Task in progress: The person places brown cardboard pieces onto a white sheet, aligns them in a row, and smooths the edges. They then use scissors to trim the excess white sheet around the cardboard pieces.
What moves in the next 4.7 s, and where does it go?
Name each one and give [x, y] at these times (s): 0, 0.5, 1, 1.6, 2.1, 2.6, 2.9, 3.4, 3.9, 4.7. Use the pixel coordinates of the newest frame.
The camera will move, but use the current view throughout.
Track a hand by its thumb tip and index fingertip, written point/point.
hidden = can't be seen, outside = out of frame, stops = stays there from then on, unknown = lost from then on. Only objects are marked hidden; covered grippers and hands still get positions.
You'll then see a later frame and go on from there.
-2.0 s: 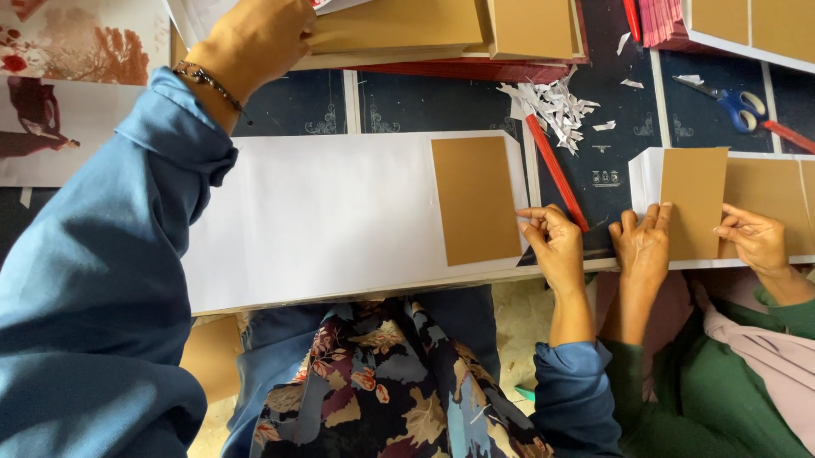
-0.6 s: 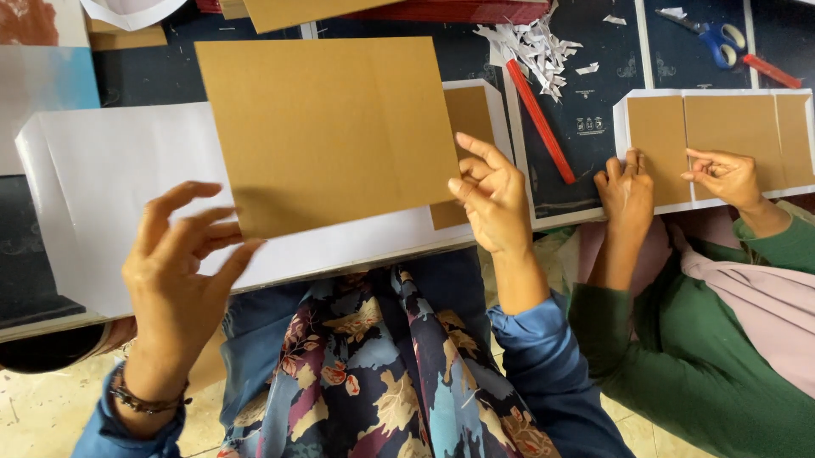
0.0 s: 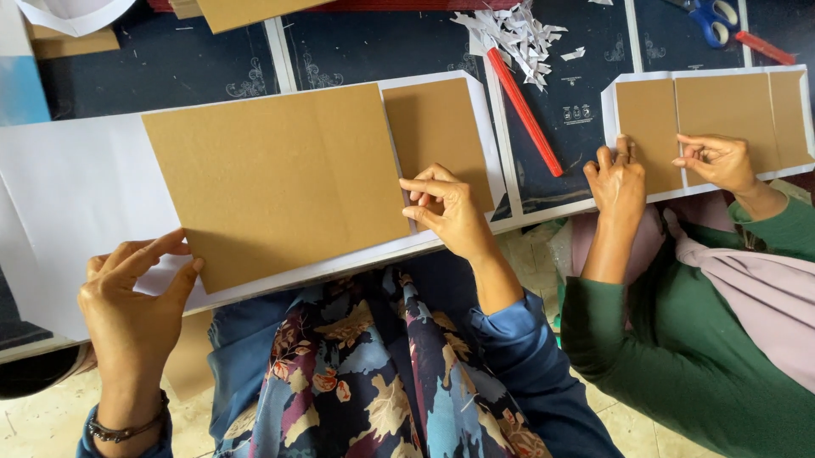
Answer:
large brown cardboard panel: [283, 184] [286, 185] [285, 187] [289, 188] [291, 188] [285, 191] [299, 181] [297, 183] [305, 185] [288, 184]
left hand: [191, 261]/[187, 237] [195, 263]/[190, 239] [196, 265]/[190, 239] [199, 263]/[193, 240] [202, 261]/[197, 237] [183, 262]/[190, 240] [190, 267]/[200, 242] [217, 296]/[196, 236] [217, 294]/[201, 236] [211, 291]/[192, 234]
right hand: [403, 210]/[398, 183] [404, 212]/[397, 184] [403, 213]/[397, 184] [405, 212]/[397, 177] [407, 210]/[396, 179] [401, 213]/[390, 180] [409, 212]/[402, 180] [406, 213]/[400, 181] [411, 214]/[406, 182] [414, 229]/[403, 197]

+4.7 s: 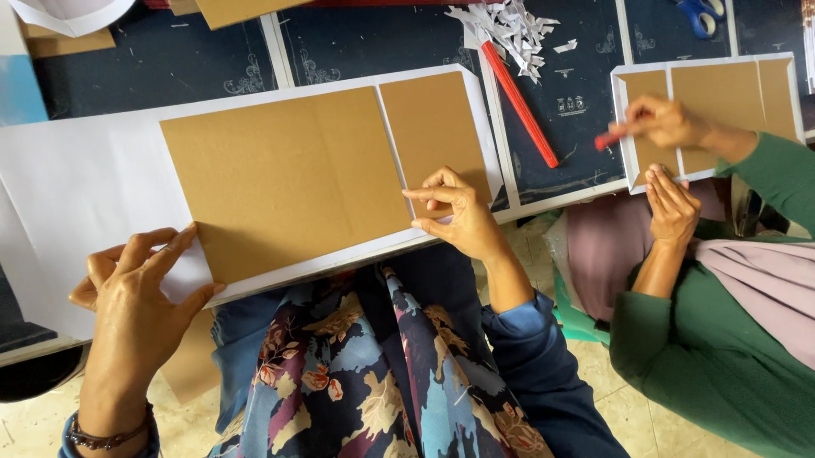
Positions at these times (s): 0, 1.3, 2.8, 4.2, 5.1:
large brown cardboard panel: [292, 181] [313, 182] [317, 172] stops
medium brown cardboard panel: hidden hidden outside [122, 206] [117, 211]
left hand: [218, 287]/[197, 231] [194, 274]/[204, 232] [237, 266]/[231, 240] [127, 295]/[71, 256] [113, 288]/[74, 257]
right hand: [415, 223]/[405, 191] [436, 206]/[426, 184] [466, 34]/[471, 23] [236, 253]/[232, 225] [225, 254]/[222, 229]

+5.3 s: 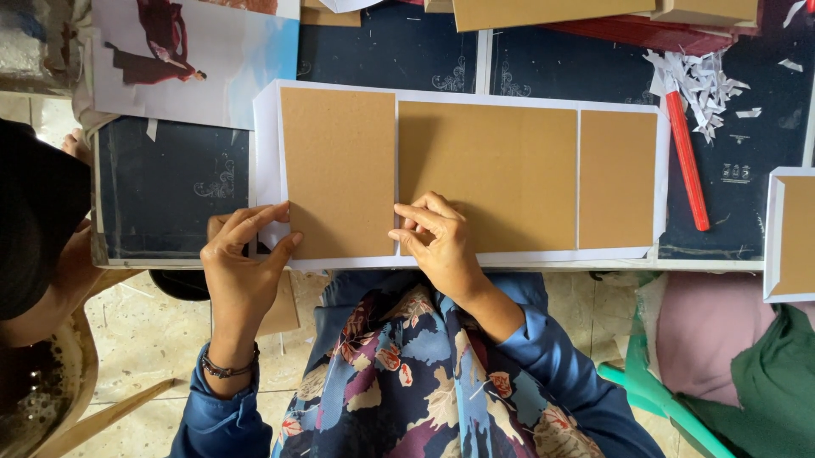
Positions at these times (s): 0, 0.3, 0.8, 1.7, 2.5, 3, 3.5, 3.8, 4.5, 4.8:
left hand: [301, 236]/[285, 204] [300, 237]/[286, 205] [298, 237]/[288, 203] [283, 231]/[286, 198] [293, 238]/[287, 196] [293, 239]/[288, 198] [379, 260]/[382, 234] [394, 263]/[393, 223] stops
right hand: [389, 230]/[393, 208] [390, 230]/[395, 199] [389, 232]/[388, 200] [397, 230]/[389, 200] [398, 236]/[390, 202] [397, 237]/[391, 202] [527, 238]/[543, 204] [550, 255]/[570, 208] stops

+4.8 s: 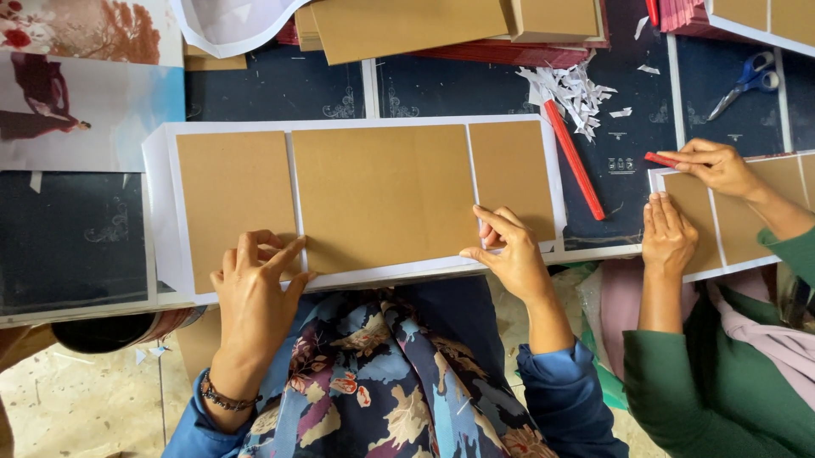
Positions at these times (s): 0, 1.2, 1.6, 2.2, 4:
large brown cardboard panel: [387, 195] [387, 195] [387, 195] [386, 194] [330, 202]
small brown cardboard panel: [512, 183] [512, 183] [512, 183] [509, 180] [446, 204]
long white paper sheet: [362, 198] [362, 198] [362, 198] [356, 198] [310, 201]
long red smoothing stick: [574, 160] [318, 227] [338, 248] [506, 195] [588, 187]
left hand: [306, 279]/[300, 247] [141, 283]/[133, 265] [163, 278]/[146, 253] [201, 275]/[182, 246] [313, 242]/[312, 219]
right hand: [462, 255]/[473, 212] [324, 217]/[279, 213] [330, 234]/[321, 236] [511, 199]/[495, 174] [528, 270]/[526, 259]

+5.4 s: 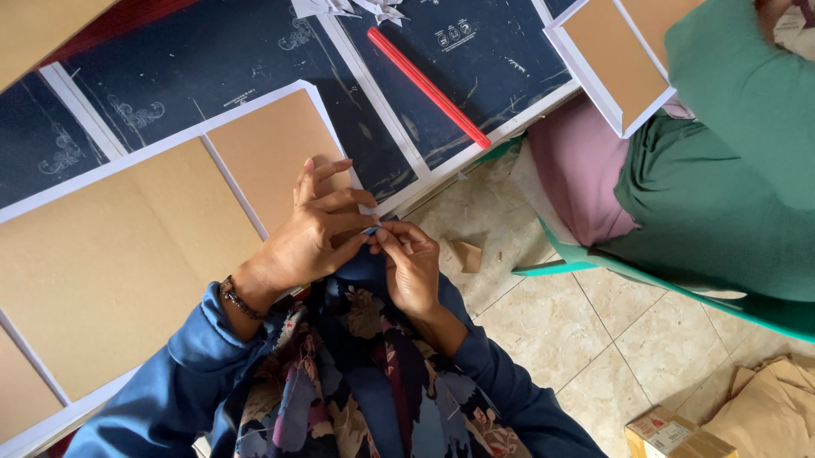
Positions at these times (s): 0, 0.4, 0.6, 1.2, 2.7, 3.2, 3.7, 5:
large brown cardboard panel: [121, 263] [123, 269] [135, 267] [235, 244] [177, 276] hidden hidden [109, 300]
medium brown cardboard panel: [15, 388] [1, 388] outside [34, 349] outside hidden hidden outside
small brown cardboard panel: [280, 159] [284, 165] [302, 188] [366, 182] [316, 210] hidden hidden [234, 324]
long white paper sheet: [96, 277] [93, 284] [99, 285] [205, 259] [137, 297] hidden hidden [74, 310]
blue-handled scissors: outside outside outside outside outside outside outside [154, 198]
left hand: [364, 239]/[375, 228] [384, 267]/[389, 215] [380, 332]/[392, 267] outside outside/[42, 453] unknown
right hand: [377, 231]/[378, 226] [394, 228]/[389, 222] [390, 218]/[392, 220] [415, 222]/[418, 212] [402, 223]/[404, 217] outside outside [430, 71]/[419, 72]

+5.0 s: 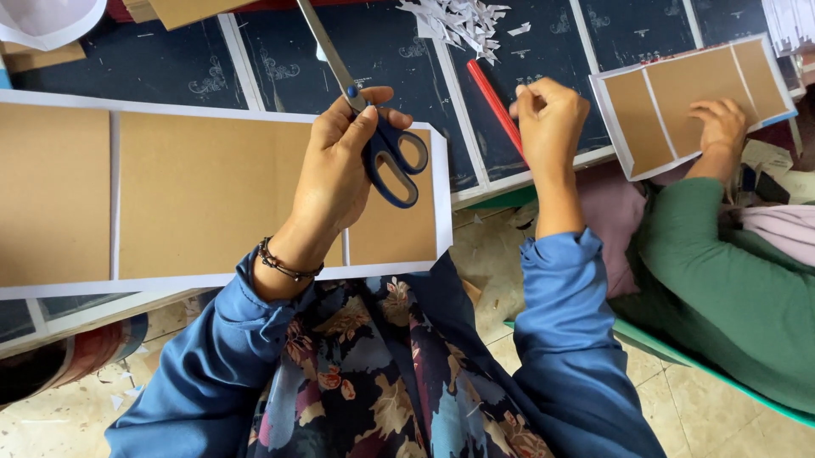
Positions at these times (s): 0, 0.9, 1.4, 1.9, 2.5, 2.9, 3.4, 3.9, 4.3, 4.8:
large brown cardboard panel: [230, 193] [230, 193] [236, 196] [217, 219] [215, 221] [219, 220] [218, 221] [215, 222] [214, 222] [192, 238]
medium brown cardboard panel: [48, 195] [48, 195] [67, 196] [96, 154] [109, 138] [114, 135] [117, 130] [116, 128] [115, 128] outside
small brown cardboard panel: [392, 210] [392, 210] [393, 195] [375, 262] [371, 267] [371, 265] [370, 267] [366, 268] [365, 268] [358, 274]
long white paper sheet: [200, 193] [200, 193] [207, 196] [192, 212] [193, 214] [197, 213] [197, 214] [194, 216] [193, 216] [160, 230]
blue-handled scissors: [357, 102] [462, 166] [503, 229] [485, 251] [475, 254] [470, 253] [467, 254] [460, 252] [456, 255] [451, 215]
left hand: [370, 110]/[388, 96] [475, 178]/[461, 172] [398, 261]/[404, 261] [354, 318]/[355, 310] [351, 325]/[355, 316] [352, 324]/[357, 324] [350, 326]/[347, 339] [348, 328]/[351, 343] [345, 329]/[354, 335] [350, 331]/[360, 319]
right hand: [518, 97]/[512, 95] [471, 221]/[488, 199] [495, 276]/[504, 259] [515, 280]/[491, 284] [509, 289]/[484, 292] [502, 288]/[483, 293] [492, 294]/[484, 299] [485, 287]/[477, 295] [475, 295]/[471, 302] [416, 248]/[452, 263]

